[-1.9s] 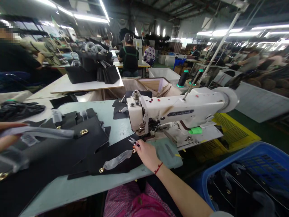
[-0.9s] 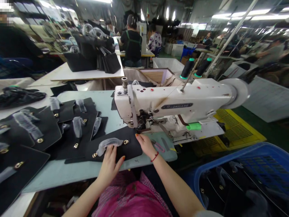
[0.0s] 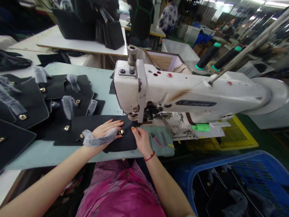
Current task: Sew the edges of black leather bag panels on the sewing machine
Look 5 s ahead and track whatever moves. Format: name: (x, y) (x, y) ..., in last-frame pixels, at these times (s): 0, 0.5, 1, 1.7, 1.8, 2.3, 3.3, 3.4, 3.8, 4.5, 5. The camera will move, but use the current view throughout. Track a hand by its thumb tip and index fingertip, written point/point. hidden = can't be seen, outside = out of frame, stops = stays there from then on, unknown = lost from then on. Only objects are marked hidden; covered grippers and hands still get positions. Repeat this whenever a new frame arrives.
black leather panel with wrapped handle: (103, 133) (103, 129) (103, 127) (101, 126) (102, 126) (103, 125) (105, 123) (105, 121) (103, 121) (106, 122) (106, 122)
left hand: (119, 135)/(121, 129) (121, 130)/(121, 124) (121, 127)/(120, 120) (121, 125)/(119, 119) (121, 125)/(119, 119) (120, 127)/(122, 120) (121, 118)/(117, 119) (121, 117)/(115, 118) (121, 113)/(112, 114) (131, 124)/(131, 126) (132, 123)/(128, 129)
right hand: (133, 128)/(137, 137) (133, 123)/(137, 132) (134, 134)/(134, 141) (133, 134)/(133, 141) (133, 134)/(133, 142) (134, 135)/(134, 145) (133, 126)/(135, 137) (133, 125)/(134, 136) (133, 120)/(131, 129) (133, 120)/(131, 130) (135, 123)/(133, 129)

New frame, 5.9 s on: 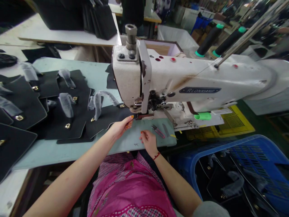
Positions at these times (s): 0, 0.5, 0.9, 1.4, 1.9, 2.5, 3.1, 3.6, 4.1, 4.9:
black leather panel with wrapped handle: (107, 117) (108, 115) (109, 116) (107, 116) (113, 130) (115, 132) (129, 141) (135, 140) (129, 135) (131, 140)
left hand: (134, 116)/(130, 123) (133, 114)/(129, 120) (132, 112)/(127, 119) (132, 112)/(130, 119) (132, 113)/(135, 118) (122, 108)/(123, 104) (134, 114)/(136, 111) (133, 113)/(133, 113) (110, 117)/(113, 118) (129, 132)/(128, 126)
right hand: (142, 133)/(140, 134) (141, 135)/(139, 136) (141, 136)/(139, 136) (141, 136)/(139, 136) (142, 135)/(139, 135) (134, 119)/(129, 123) (132, 117)/(136, 127) (134, 117)/(138, 124) (137, 122)/(140, 127) (136, 127)/(135, 130)

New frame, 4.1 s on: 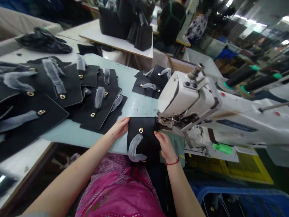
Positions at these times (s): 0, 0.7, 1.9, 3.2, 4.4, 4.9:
black leather panel with wrapped handle: (144, 142) (144, 148) (143, 157) (145, 139) (145, 131) (145, 129)
left hand: (131, 119)/(132, 121) (145, 140)/(144, 133) (147, 134)/(143, 137) unknown
right hand: (155, 133)/(156, 138) (152, 136)/(149, 138) (155, 146)/(152, 150) (156, 129)/(153, 132) (157, 126)/(155, 133) (158, 126)/(155, 132)

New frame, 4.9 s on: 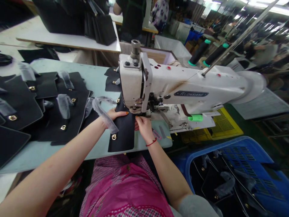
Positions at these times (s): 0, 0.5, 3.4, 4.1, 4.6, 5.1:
black leather panel with wrapped handle: (124, 123) (119, 119) (119, 119) (123, 121) (123, 119) (123, 119)
right hand: (136, 116)/(135, 123) (134, 116)/(132, 122) (136, 124)/(131, 126) (131, 117)/(134, 127) stops

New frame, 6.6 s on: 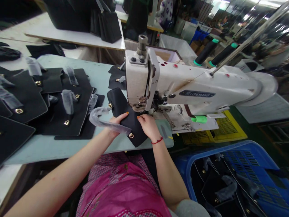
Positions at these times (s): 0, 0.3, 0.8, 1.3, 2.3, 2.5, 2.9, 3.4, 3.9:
black leather panel with wrapped handle: (126, 117) (128, 120) (128, 120) (128, 120) (126, 113) (126, 110) (125, 107) (124, 108) (125, 110)
left hand: (129, 115)/(130, 113) (130, 117)/(130, 115) (130, 117)/(131, 116) (131, 117)/(130, 116) (130, 111)/(129, 107) (129, 108)/(129, 105) (130, 103)/(129, 99) (100, 119)/(111, 118) (130, 125)/(130, 123)
right hand: (138, 117)/(137, 122) (140, 115)/(141, 120) (140, 115)/(141, 120) (141, 115)/(141, 120) (139, 118)/(138, 123) (139, 119)/(138, 126) (136, 121)/(137, 128) (137, 126)/(135, 132) (135, 127)/(132, 132)

